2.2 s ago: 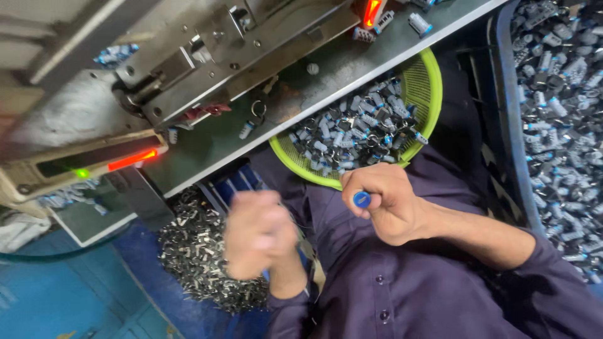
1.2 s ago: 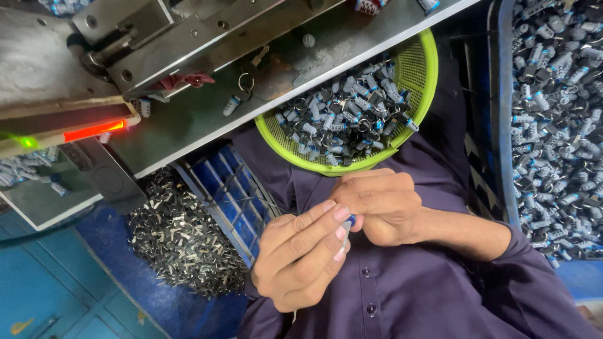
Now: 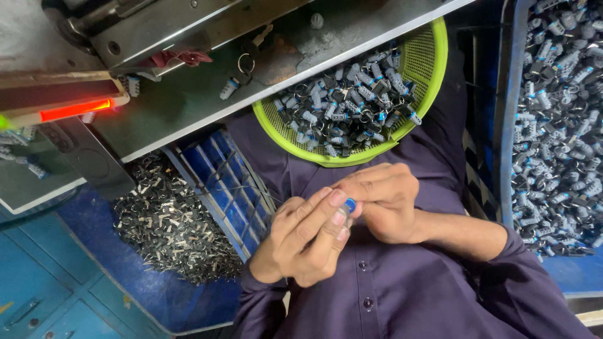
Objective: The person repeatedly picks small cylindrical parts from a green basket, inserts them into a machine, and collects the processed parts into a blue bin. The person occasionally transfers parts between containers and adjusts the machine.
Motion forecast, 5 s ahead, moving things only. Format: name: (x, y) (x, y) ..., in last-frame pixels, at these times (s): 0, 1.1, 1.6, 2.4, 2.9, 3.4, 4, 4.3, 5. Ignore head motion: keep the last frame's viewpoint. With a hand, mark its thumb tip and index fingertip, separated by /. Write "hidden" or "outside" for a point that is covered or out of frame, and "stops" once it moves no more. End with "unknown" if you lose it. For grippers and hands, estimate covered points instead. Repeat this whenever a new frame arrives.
grey lock cylinder with blue cap: (350, 205) (355, 176) hidden hidden hidden hidden hidden hidden hidden
left hand: (338, 217)/(334, 217) outside outside (219, 93)/(207, 70) outside outside unknown
right hand: (347, 201)/(334, 193) (364, 171)/(345, 163) outside (325, 147)/(306, 133) (322, 136)/(308, 118) (310, 131)/(294, 108) (305, 137)/(298, 120) (303, 137)/(300, 121) (311, 131)/(303, 105)

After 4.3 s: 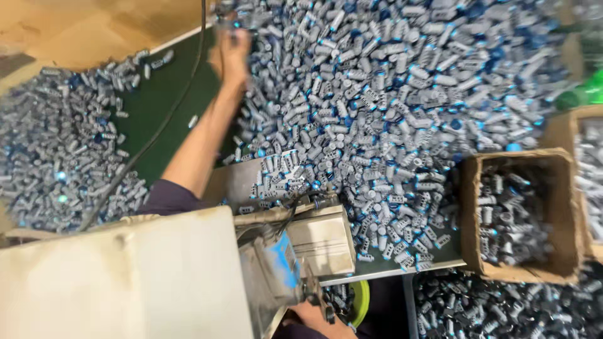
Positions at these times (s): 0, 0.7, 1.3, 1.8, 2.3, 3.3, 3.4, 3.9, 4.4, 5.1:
green plastic basket of parts: (341, 301) (341, 301) (341, 301) (300, 299) (307, 289) (260, 294) (263, 299) (266, 291) (264, 308) (292, 297)
bunch of loose grey lock cylinders: (247, 26) (253, 59) (288, 94) hidden hidden hidden hidden hidden hidden hidden
left hand: (243, 3)/outside (237, 60)/(213, 19) (315, 88)/(286, 15) (232, 285)/(219, 260) (256, 308)/(252, 288) (226, 294)/(218, 289) (227, 292)/(218, 285) (229, 298)/(218, 287) (225, 305)/(216, 293) outside/(253, 329)
right hand: (272, 324)/(275, 308) (270, 331)/(268, 310) (279, 336)/(272, 317) (334, 310)/(357, 300) (343, 300)/(333, 286) (303, 320)/(329, 288) (304, 321)/(326, 287) (312, 299)/(330, 271) (312, 313)/(307, 292) (350, 314)/(366, 319)

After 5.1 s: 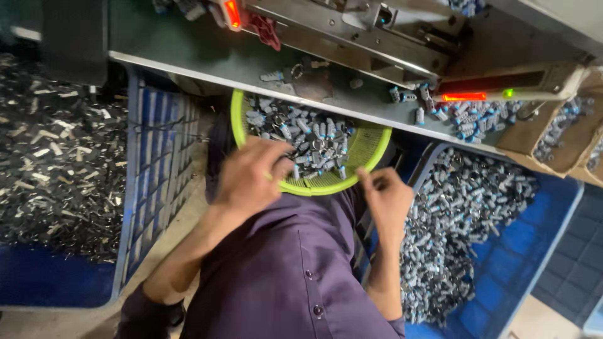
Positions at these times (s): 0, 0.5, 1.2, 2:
grey lock cylinder with blue cap: hidden (316, 147) (336, 155) (374, 90)
black-headed keys on ring: hidden (304, 153) (325, 154) (280, 138)
left hand: (284, 162)/(281, 147) (293, 151)/(300, 146) (325, 161)/(327, 149) (293, 140)/(294, 133)
right hand: (358, 172)/(369, 180) (322, 152)/(326, 148) (339, 160)/(338, 153) (380, 91)/(394, 86)

